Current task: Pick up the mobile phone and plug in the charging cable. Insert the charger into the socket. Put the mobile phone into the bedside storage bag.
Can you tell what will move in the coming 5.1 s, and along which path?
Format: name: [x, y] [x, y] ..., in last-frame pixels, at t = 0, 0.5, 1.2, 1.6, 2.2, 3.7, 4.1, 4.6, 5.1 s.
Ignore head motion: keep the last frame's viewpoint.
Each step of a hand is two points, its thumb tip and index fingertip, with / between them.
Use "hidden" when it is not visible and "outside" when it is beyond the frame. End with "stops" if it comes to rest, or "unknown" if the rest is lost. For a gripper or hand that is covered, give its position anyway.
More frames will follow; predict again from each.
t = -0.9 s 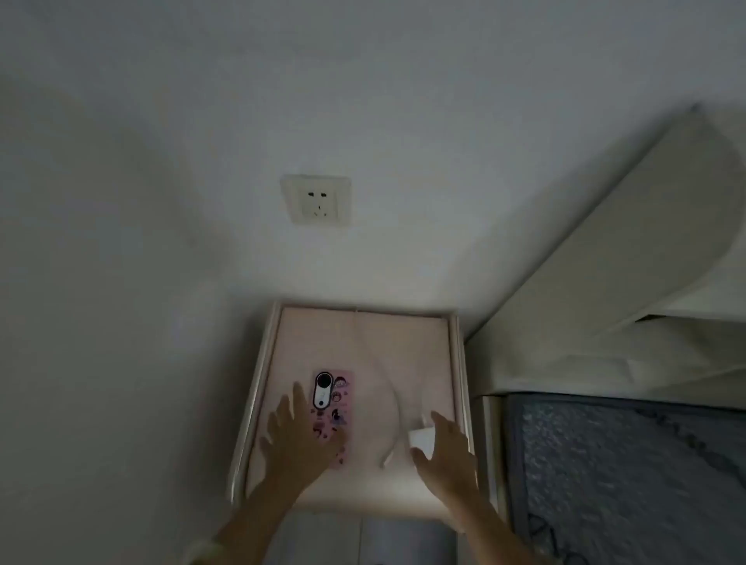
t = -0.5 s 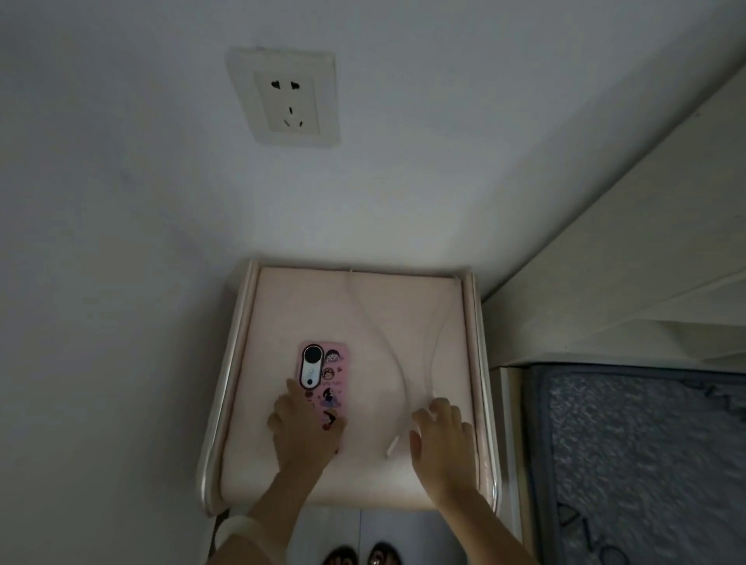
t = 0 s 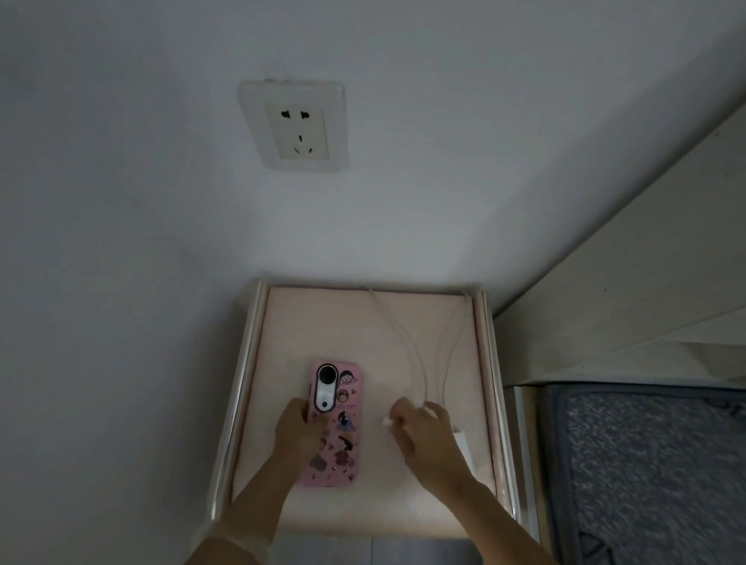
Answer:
phone in pink cartoon case: [333, 423] [340, 309] [370, 285] [340, 346] [250, 397] [265, 387] [254, 369] [205, 367] hidden
white charging cable: [414, 347] [439, 356] [484, 402] [446, 415] [364, 414] [334, 459] [324, 418] [290, 322] [290, 322]
white charger plug: [463, 450] [463, 450] [463, 450] [455, 454] [445, 460] [303, 156] [294, 137] [295, 129] [295, 129]
left hand: [325, 417]/[318, 412] [314, 301]/[324, 280] [356, 302]/[344, 236] [330, 369]/[318, 293] [235, 405]/[240, 346] [263, 380]/[262, 325] [251, 367]/[255, 310] [199, 369]/[208, 306] unknown
right hand: [388, 421]/[388, 425] [429, 401]/[416, 405] [476, 422]/[464, 441] [394, 465]/[388, 483] [454, 516]/[433, 472] [287, 195]/[321, 175] [275, 170]/[306, 159] [256, 131]/[337, 117] outside

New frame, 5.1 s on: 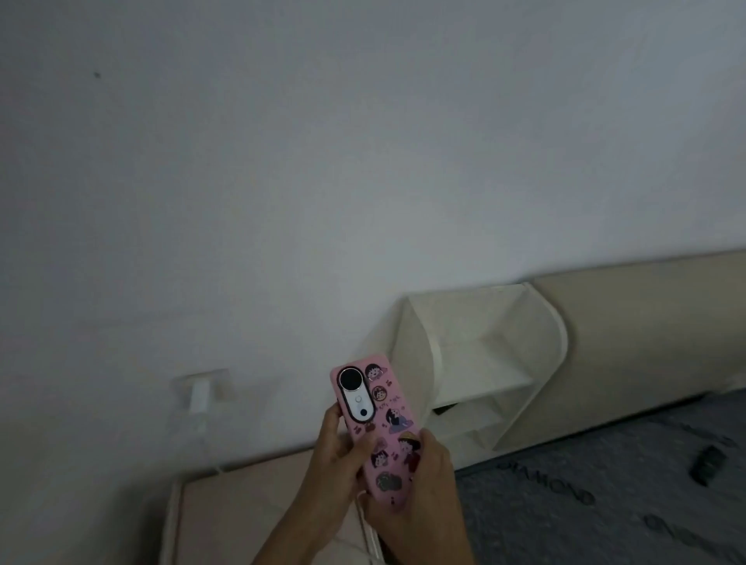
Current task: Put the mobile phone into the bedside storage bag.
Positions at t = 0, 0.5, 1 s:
phone in pink cartoon case: [380, 429] [505, 372] [473, 370]
left hand: [383, 439]/[369, 403] [435, 377]/[417, 342] [451, 369]/[440, 331]
right hand: [361, 506]/[410, 438] [491, 411]/[513, 401] [463, 402]/[489, 386]

